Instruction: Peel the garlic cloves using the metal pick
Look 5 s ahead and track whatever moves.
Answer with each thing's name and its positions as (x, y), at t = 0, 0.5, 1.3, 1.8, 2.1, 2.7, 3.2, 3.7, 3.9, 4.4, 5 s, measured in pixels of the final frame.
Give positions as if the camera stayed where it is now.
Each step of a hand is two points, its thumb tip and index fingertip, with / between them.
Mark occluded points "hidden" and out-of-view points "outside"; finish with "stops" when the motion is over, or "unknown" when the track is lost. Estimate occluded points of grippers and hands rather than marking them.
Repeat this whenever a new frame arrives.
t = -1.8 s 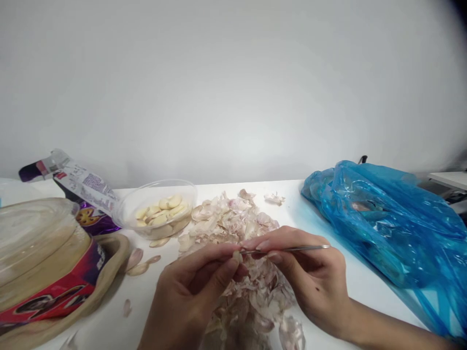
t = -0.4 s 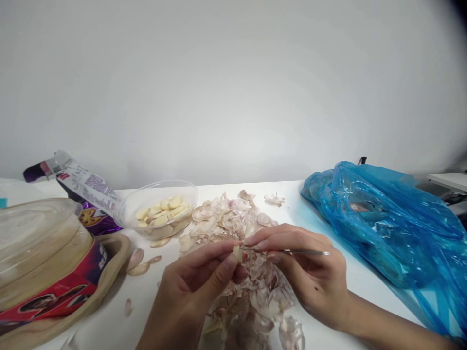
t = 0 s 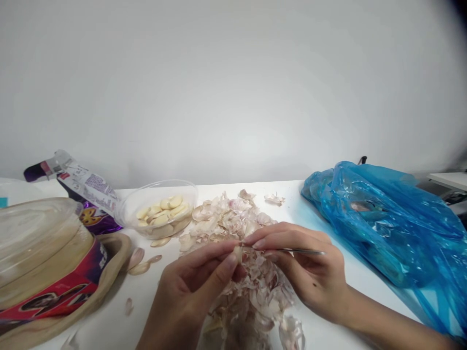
thin metal pick: (283, 249) (282, 248) (279, 253) (278, 253) (278, 254) (279, 256) (279, 257) stops
right hand: (269, 254)/(256, 253) (269, 254)/(255, 251) (264, 260)/(248, 256) (264, 261)/(249, 259) (263, 264)/(250, 258) (262, 265)/(249, 260) (262, 267)/(249, 263) (264, 264)/(250, 258) (265, 263)/(251, 258) (264, 265)/(250, 261) (264, 269)/(252, 263)

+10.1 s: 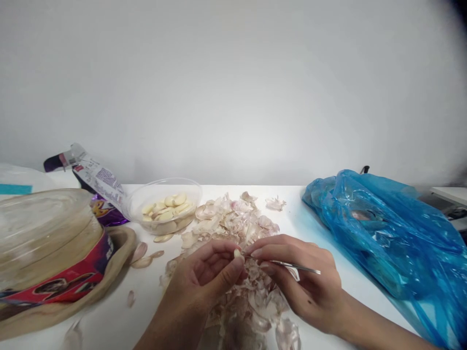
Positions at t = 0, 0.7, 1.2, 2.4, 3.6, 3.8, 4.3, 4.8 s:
thin metal pick: (282, 263) (282, 264) (282, 267) (283, 272) (284, 273) stops
right hand: (267, 267)/(254, 259) (264, 272)/(251, 262) (263, 275)/(251, 264) (265, 278)/(252, 266) (265, 280)/(253, 272) (267, 278)/(252, 270) (265, 279)/(252, 270) (264, 281)/(251, 273)

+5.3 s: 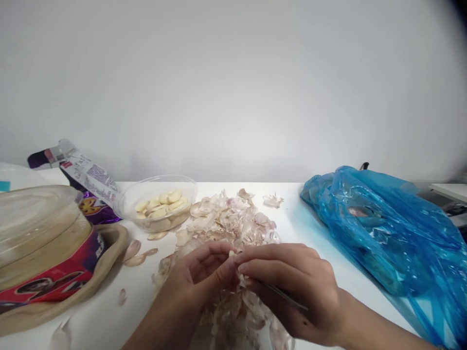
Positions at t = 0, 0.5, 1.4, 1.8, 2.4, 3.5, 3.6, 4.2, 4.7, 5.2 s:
small peeled garlic clove: (233, 255) (230, 254) (233, 257) (229, 262) (229, 260) (230, 265) (232, 268) (230, 270) (226, 264) (220, 254)
thin metal pick: (272, 287) (270, 284) (291, 267) (284, 266) (284, 266) (283, 265) (284, 265) (288, 282) (285, 290) (285, 276)
left hand: (239, 256)/(240, 253) (238, 256)/(236, 253) (242, 257)/(239, 250) (241, 262)/(234, 266) (230, 251)/(226, 272) (235, 254)/(228, 279) (234, 253)/(232, 277) (231, 256)/(224, 281) (229, 253)/(222, 277) (226, 246)/(226, 259)
right hand: (255, 288)/(238, 281) (258, 282)/(239, 273) (271, 272)/(260, 263) (267, 276)/(254, 266) (270, 269)/(255, 264) (268, 270)/(254, 263) (268, 271)/(255, 267) (272, 285)/(249, 286) (271, 296)/(244, 289) (273, 277)/(251, 280)

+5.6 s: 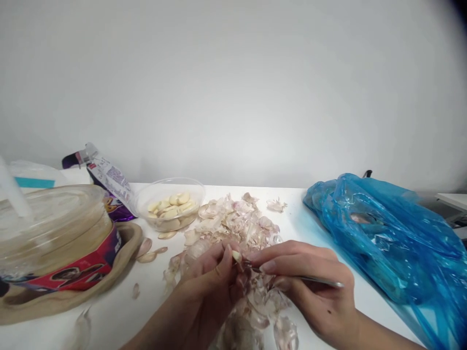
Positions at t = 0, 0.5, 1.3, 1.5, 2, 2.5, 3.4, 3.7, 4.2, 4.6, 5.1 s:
small peeled garlic clove: (236, 256) (238, 250) (238, 249) (239, 251) (238, 251) (241, 254) (243, 247) (241, 247) (243, 250) stops
thin metal pick: (292, 274) (291, 264) (292, 278) (288, 277) (290, 275) (289, 266) (296, 252) (295, 264) (300, 268) (295, 260) (297, 253)
left hand: (240, 248)/(242, 258) (238, 248)/(237, 239) (236, 248)/(236, 244) (237, 248)/(235, 243) (238, 253)/(234, 247) (239, 253)/(235, 249) (243, 247)/(240, 238) (240, 247)/(239, 238) (241, 249)/(242, 240) (245, 251)/(245, 238) (250, 255)/(245, 234)
right hand: (274, 279)/(259, 275) (276, 267)/(263, 261) (273, 279)/(257, 269) (273, 279)/(256, 271) (271, 280)/(257, 270) (274, 266)/(257, 260) (281, 255)/(268, 247) (279, 268)/(268, 262) (280, 269)/(268, 263) (279, 261)/(266, 257) (282, 255)/(271, 248)

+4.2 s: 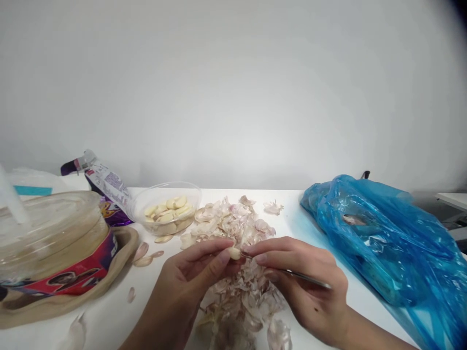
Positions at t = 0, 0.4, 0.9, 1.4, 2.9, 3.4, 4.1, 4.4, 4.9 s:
thin metal pick: (285, 270) (282, 262) (285, 256) (287, 256) (278, 276) (280, 281) (284, 269) stops
left hand: (233, 252)/(234, 243) (236, 254)/(237, 241) (241, 258)/(238, 237) (239, 257)/(241, 240) (242, 257)/(243, 245) (245, 261)/(246, 251) (241, 258)/(243, 246) (240, 256)/(242, 245) (235, 256)/(240, 243)
right hand: (267, 271)/(254, 266) (267, 264)/(253, 260) (271, 258)/(259, 251) (271, 260)/(259, 254) (259, 280)/(244, 271) (259, 283)/(244, 276) (271, 274)/(258, 265) (269, 273)/(258, 263) (266, 278)/(255, 269)

